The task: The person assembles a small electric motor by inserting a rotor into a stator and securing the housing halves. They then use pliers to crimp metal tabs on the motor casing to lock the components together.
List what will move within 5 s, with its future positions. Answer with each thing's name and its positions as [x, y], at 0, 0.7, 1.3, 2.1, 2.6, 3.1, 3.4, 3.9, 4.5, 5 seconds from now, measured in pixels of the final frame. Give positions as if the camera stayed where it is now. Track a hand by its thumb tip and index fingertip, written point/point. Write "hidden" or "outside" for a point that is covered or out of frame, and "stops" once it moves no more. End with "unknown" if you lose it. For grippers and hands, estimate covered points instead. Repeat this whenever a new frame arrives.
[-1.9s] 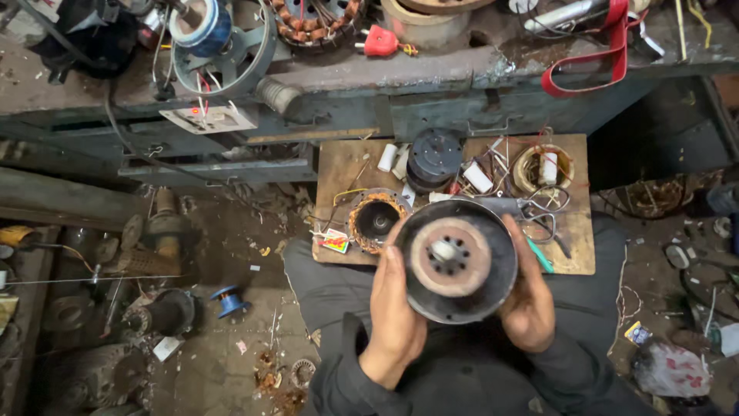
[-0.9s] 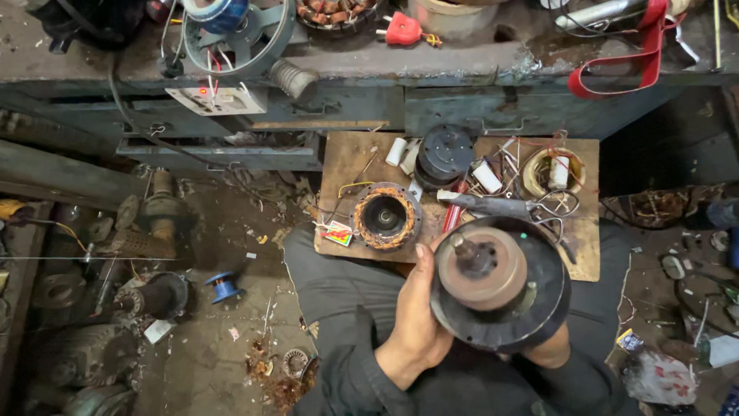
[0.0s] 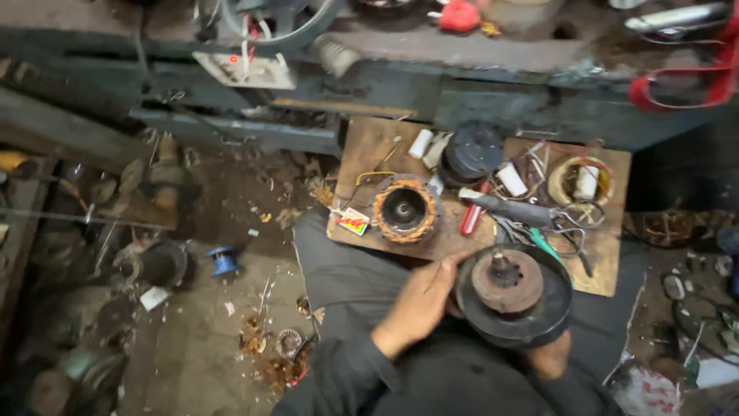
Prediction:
black motor end cover: [514, 297] [512, 289] [513, 269] [406, 308] [393, 310] [404, 314] [401, 312] [414, 302] [422, 306] [422, 303]
rotor with steel shaft: [507, 280] [493, 271] [504, 248] [379, 301] [369, 307] [387, 316] [381, 310] [400, 303] [409, 305] [409, 303]
motor housing with copper-wound stator: [404, 209] [418, 209] [424, 211] [416, 213] stops
thin metal rod: hidden hidden hidden hidden [541, 151] [579, 184] [662, 188] [474, 258] [425, 219] [421, 215]
left hand: [451, 260]/[473, 253] [411, 249]/[398, 182] [416, 254]/[401, 175] [355, 276]/[378, 265] [353, 274]/[375, 265] [369, 270]/[399, 264] [364, 267]/[386, 251] [387, 260]/[375, 224] [402, 263]/[391, 222] [399, 261]/[387, 219]
right hand: [518, 318]/[527, 293] [534, 304]/[533, 288] [533, 279]/[529, 278] [519, 252]/[523, 245] [532, 162]/[553, 163] [601, 179]/[603, 179] [695, 193]/[679, 187] [474, 264]/[474, 248] [435, 223]/[438, 215] [430, 221]/[429, 212]

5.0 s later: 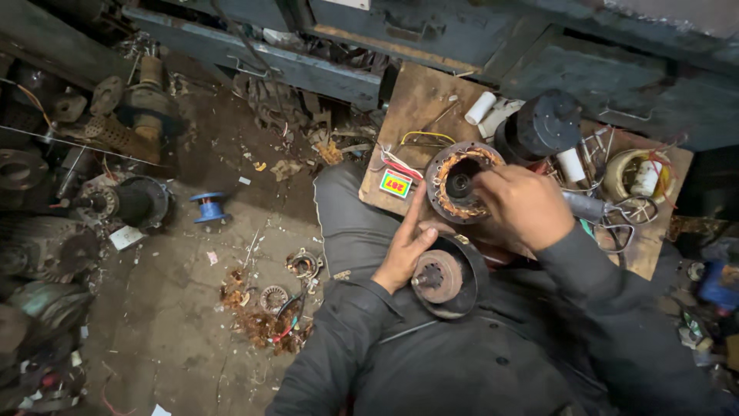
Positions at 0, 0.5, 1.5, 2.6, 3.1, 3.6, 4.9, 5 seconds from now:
black motor end cover: [451, 277] [452, 278] [448, 281] [449, 282] [456, 284] [533, 288] [558, 293] [557, 292]
rotor with steel shaft: [438, 276] [439, 278] [436, 280] [434, 282] [445, 287] [509, 270] [538, 271] [538, 271]
motor housing with copper-wound stator: [464, 183] [464, 183] [464, 183] [464, 183] [464, 183] [464, 183] [475, 186] [481, 188]
thin metal rod: [471, 184] [467, 186] [475, 177] [570, 189] hidden hidden hidden hidden
left hand: [435, 231]/[420, 184] [439, 234]/[422, 184] [440, 237]/[423, 186] [435, 239]/[415, 188] [427, 243]/[395, 200] [458, 219]/[511, 229] [465, 227]/[444, 160] [465, 230]/[457, 168]
right hand: [480, 192]/[481, 182] [488, 194]/[471, 181] [485, 179]/[488, 170] [591, 200]/[600, 193] [569, 226]/[572, 216] [531, 319]/[539, 296] [565, 317]/[568, 314] [568, 317]/[573, 316]

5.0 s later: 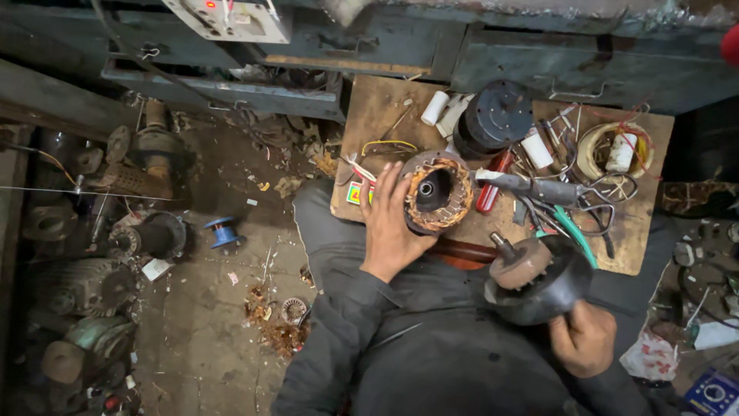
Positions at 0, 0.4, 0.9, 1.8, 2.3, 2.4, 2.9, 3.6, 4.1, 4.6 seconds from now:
black motor end cover: [543, 283] [512, 248] [490, 229] [484, 230] [486, 227] [487, 230] [464, 222] [475, 265] [469, 270] [472, 275]
rotor with steel shaft: [521, 263] [489, 235] [470, 216] [502, 247] [494, 251] [492, 252] [483, 256] [484, 316] [476, 304] [488, 332]
motor housing with copper-wound stator: [436, 192] [455, 201] [457, 196] [459, 195] [461, 192] [462, 192] [436, 199] [470, 224] [464, 227] [463, 240]
left hand: [434, 232]/[408, 176] [435, 235]/[442, 184] [435, 240]/[456, 193] [432, 238]/[456, 201] [440, 244]/[460, 196] [439, 258]/[451, 206] [459, 244]/[407, 196] [455, 292]/[428, 210] [449, 289]/[423, 223] [466, 309]/[425, 230]
right hand: [555, 308]/[560, 307] [523, 275]/[532, 269] [509, 253]/[518, 252] [495, 248]/[510, 256] [505, 235]/[503, 265] [504, 238]/[499, 269] [510, 247]/[487, 253] [501, 293]/[508, 210] [486, 284]/[500, 212] [535, 274]/[498, 213]

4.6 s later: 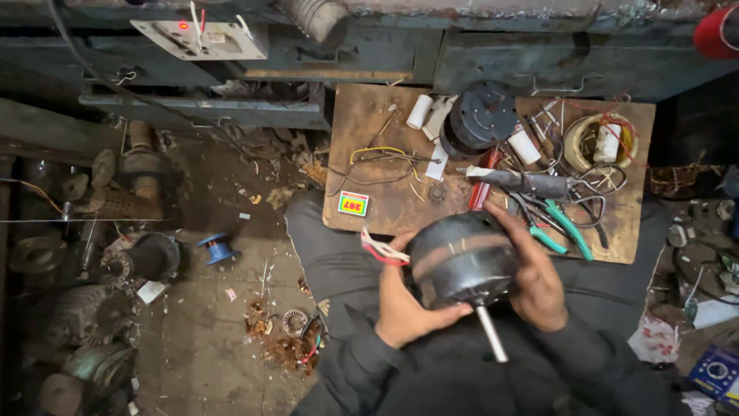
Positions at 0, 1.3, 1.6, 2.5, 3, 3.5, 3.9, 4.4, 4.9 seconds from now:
black motor end cover: [470, 275] [427, 212] [426, 209] [425, 204] [426, 200] stops
rotor with steel shaft: [490, 332] [449, 235] [445, 229] [441, 225] [441, 220] [451, 230] [454, 231] [454, 228] [443, 221]
motor housing with copper-wound stator: [458, 240] [404, 192] [404, 190] [406, 183] stops
left hand: [466, 310]/[421, 233] [431, 225]/[378, 184] [431, 222]/[379, 181] [430, 220]/[369, 182] [428, 220]/[366, 183] [430, 220]/[370, 177] [432, 221]/[370, 179] [433, 220]/[373, 177] [432, 219]/[376, 176]
right hand: [532, 272]/[492, 211] [452, 243]/[461, 222] [451, 237]/[457, 227] [452, 225]/[438, 240] [448, 226]/[448, 223] [454, 223]/[452, 225] [464, 231]/[464, 219] [466, 217]/[458, 228] [445, 229]/[447, 224]

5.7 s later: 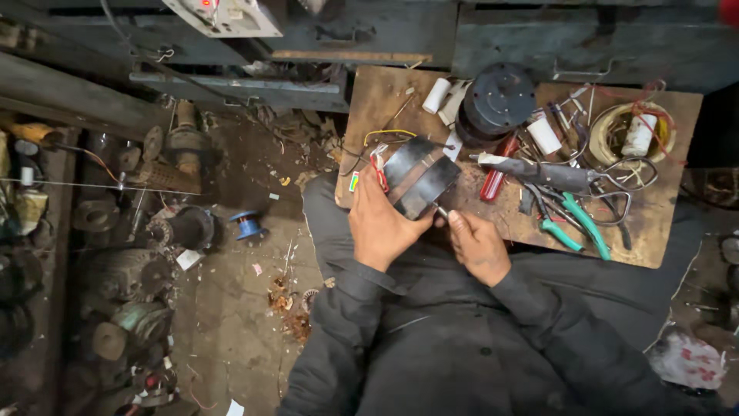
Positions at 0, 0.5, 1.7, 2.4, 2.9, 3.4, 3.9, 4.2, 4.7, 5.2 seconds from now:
black motor end cover: [430, 188] [428, 185] [433, 196] [422, 180] [418, 175] [422, 182] [419, 187] [291, 177] [292, 190] [357, 214]
rotor with steel shaft: [442, 213] [442, 210] [451, 217] [429, 188] hidden hidden hidden [407, 178] stops
motor housing with copper-wound stator: [409, 168] [407, 165] [405, 174] [407, 170] [412, 172] [417, 182] [431, 184] [416, 178] [405, 177] [360, 174]
small metal washer: hidden hidden hidden hidden hidden hidden hidden hidden [291, 191] [358, 214]
left hand: [431, 208]/[373, 160] [429, 207]/[371, 160] [425, 198]/[386, 162] [429, 188]/[390, 148] [427, 180]/[384, 142] [448, 232]/[394, 138] [448, 230]/[402, 136] [346, 245]/[242, 132] [230, 239]/[280, 160] [302, 268]/[362, 189]
right hand: [455, 215]/[442, 229] [445, 221]/[452, 206] [458, 227]/[452, 207] [419, 233]/[437, 155] [411, 231]/[432, 147] [441, 215]/[469, 139] [425, 183]/[428, 149] [423, 194]/[419, 168] [424, 187]/[414, 169] [380, 246]/[383, 229]

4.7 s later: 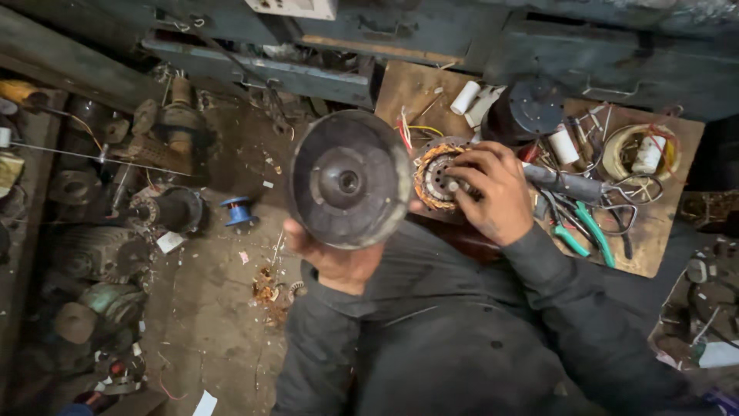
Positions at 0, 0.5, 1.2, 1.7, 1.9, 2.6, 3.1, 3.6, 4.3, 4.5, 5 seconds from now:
black motor end cover: [349, 180] [407, 210] [438, 232] [434, 223] [406, 211] [343, 195] [362, 205] [372, 205] [437, 223] [444, 230] [399, 216]
motor housing with copper-wound stator: [446, 178] [431, 173] stops
small metal washer: [348, 181] [408, 210] [471, 216] [522, 220] [510, 198] hidden hidden hidden hidden hidden hidden
small metal washer: hidden hidden hidden [433, 223] [405, 210] [342, 197] [365, 204] [374, 205] [438, 210] [456, 212] [501, 216]
left hand: [287, 225]/[333, 148] [353, 261]/[407, 186] [400, 279]/[442, 198] [371, 253]/[451, 181] [342, 242]/[403, 172] [281, 245]/[328, 161] [309, 257]/[362, 168] [324, 258]/[371, 171] [399, 285]/[445, 205] [405, 286]/[449, 203] [356, 262]/[409, 171]
right hand: [458, 190]/[451, 171] [436, 244]/[447, 227] [445, 248]/[448, 231] [523, 238]/[529, 224] [516, 210]/[523, 197] [452, 194]/[445, 175] [461, 200]/[456, 178] [462, 194]/[457, 162] [436, 259]/[438, 230] [456, 244]/[455, 228] [513, 223]/[512, 209]

